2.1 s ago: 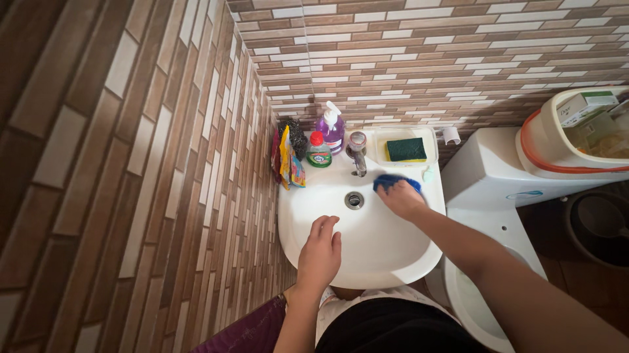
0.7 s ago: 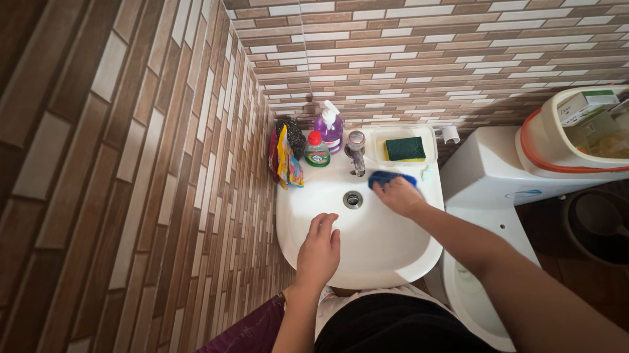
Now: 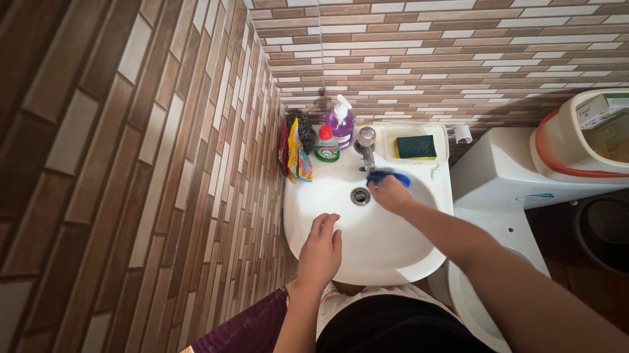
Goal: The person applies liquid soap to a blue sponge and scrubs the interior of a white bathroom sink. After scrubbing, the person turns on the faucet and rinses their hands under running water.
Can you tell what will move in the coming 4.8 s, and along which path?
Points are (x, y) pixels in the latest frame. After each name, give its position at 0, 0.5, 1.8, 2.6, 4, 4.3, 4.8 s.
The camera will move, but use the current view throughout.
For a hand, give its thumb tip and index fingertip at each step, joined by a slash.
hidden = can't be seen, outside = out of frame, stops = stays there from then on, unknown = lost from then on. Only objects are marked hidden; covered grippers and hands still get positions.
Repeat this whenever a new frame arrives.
blue scrub brush: (388, 179) (401, 183) (392, 179) (395, 178) (409, 189) (399, 184) (403, 186)
right hand: (381, 194)/(374, 184) (393, 197)/(388, 188) (387, 195)/(381, 186) (388, 193)/(384, 185) (396, 199)/(396, 197) (392, 197)/(388, 189) (393, 197)/(391, 190)

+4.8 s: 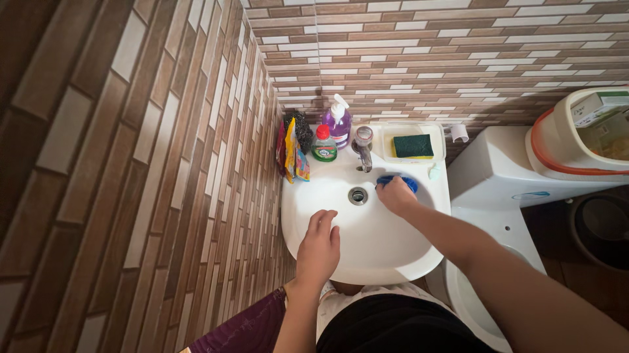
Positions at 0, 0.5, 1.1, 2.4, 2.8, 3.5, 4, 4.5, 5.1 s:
blue scrub brush: (397, 183) (405, 188) (412, 191) (417, 200) (424, 205) (428, 216) (426, 218) (395, 229) (384, 232)
left hand: (336, 229)/(333, 213) (334, 227)/(331, 212) (338, 225)/(336, 211) (346, 225)/(345, 211) (351, 227)/(349, 211) (352, 228)/(351, 212) (348, 229)/(347, 213) (348, 231)/(346, 215) (339, 236)/(337, 220)
right hand: (387, 195)/(385, 187) (394, 198)/(393, 196) (399, 201)/(399, 199) (403, 207)/(402, 209) (403, 208)/(402, 209) (404, 216)/(404, 217) (401, 216)/(399, 212) (396, 234)/(392, 223) (387, 233)/(380, 228)

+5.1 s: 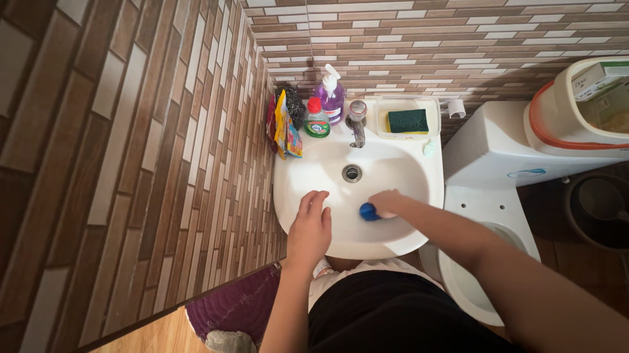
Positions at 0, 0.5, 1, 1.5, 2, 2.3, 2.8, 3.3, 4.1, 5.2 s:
blue scrub brush: (377, 211) (372, 216) (362, 219) (366, 217) (370, 216) (360, 215) (353, 218) (350, 217) (340, 214) (327, 214)
left hand: (327, 210)/(326, 194) (325, 211)/(322, 195) (314, 210)/(311, 194) (314, 211)/(311, 195) (309, 213)/(305, 196) (312, 211)/(307, 195) (331, 209)/(316, 184) (323, 211)/(306, 187) (313, 215)/(298, 193) (312, 216)/(297, 195)
right hand: (380, 212)/(373, 207) (369, 219)/(365, 209) (358, 221)/(356, 213) (363, 218)/(361, 212) (363, 218)/(363, 211) (353, 216)/(353, 208) (344, 220)/(343, 212) (343, 217)/(344, 211) (331, 212)/(335, 208) (314, 212)/(318, 216)

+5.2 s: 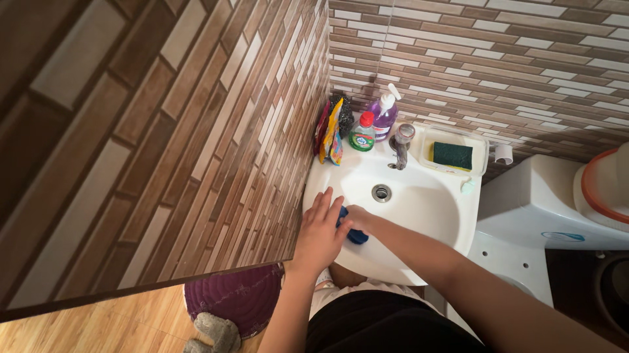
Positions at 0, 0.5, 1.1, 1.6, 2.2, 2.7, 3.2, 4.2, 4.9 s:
blue scrub brush: (352, 226) (347, 226) (349, 224) (350, 222) (344, 213) (343, 208) (341, 203) (339, 187) (344, 183)
right hand: (340, 220)/(342, 225) (338, 232)/(329, 224) (333, 216)/(337, 221) (337, 214)/(343, 220) (335, 206)/(336, 211) (338, 199)/(339, 206) (337, 197)/(336, 200) (338, 181)/(336, 184) (347, 177)/(347, 178)

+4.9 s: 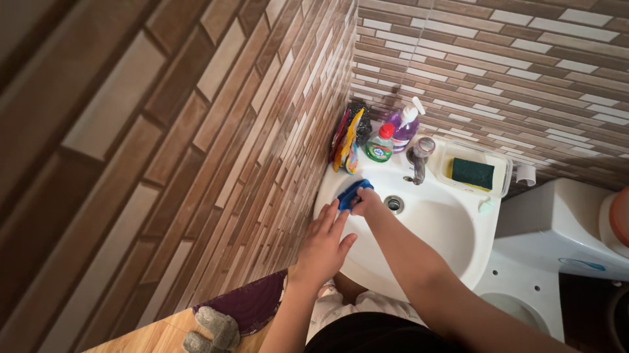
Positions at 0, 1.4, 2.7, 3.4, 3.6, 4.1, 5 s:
blue scrub brush: (354, 193) (374, 185) (397, 190) (413, 199) (417, 204) (424, 207) (426, 215)
left hand: (355, 236)/(345, 211) (356, 232)/(346, 207) (360, 233)/(352, 208) stops
right hand: (357, 187)/(358, 189) (380, 183)/(380, 186) (402, 187)/(401, 187) (415, 196)/(415, 195) (419, 197)/(418, 196) (428, 202)/(425, 201) (431, 210)/(429, 213)

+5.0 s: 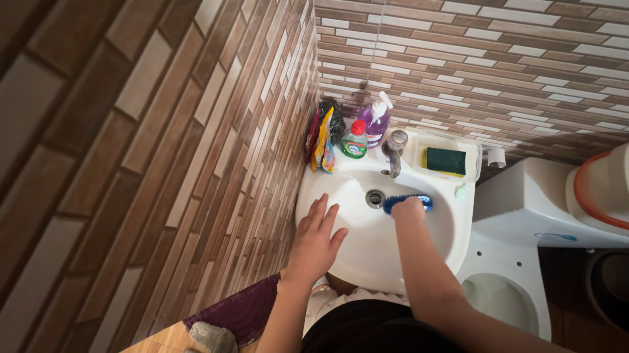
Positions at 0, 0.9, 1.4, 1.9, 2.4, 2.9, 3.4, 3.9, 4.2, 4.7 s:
blue scrub brush: (408, 203) (403, 202) (405, 201) (406, 216) (404, 221) (404, 218) (407, 216) (421, 207) (403, 196) (410, 213)
left hand: (345, 231)/(334, 206) (348, 236)/(338, 211) (347, 236)/(337, 211) (346, 236)/(336, 211) (343, 238)/(333, 213) (352, 237)/(342, 212) (349, 238)/(339, 213) (347, 240)/(338, 215) (347, 243)/(337, 218) (350, 238)/(341, 213)
right hand: (412, 197)/(411, 201) (396, 197)/(398, 195) (397, 198)/(397, 195) (398, 213)/(394, 207) (396, 217)/(393, 212) (396, 216)/(392, 211) (397, 214)/(395, 209) (399, 202)/(403, 203) (391, 195)/(391, 194) (396, 206)/(398, 203)

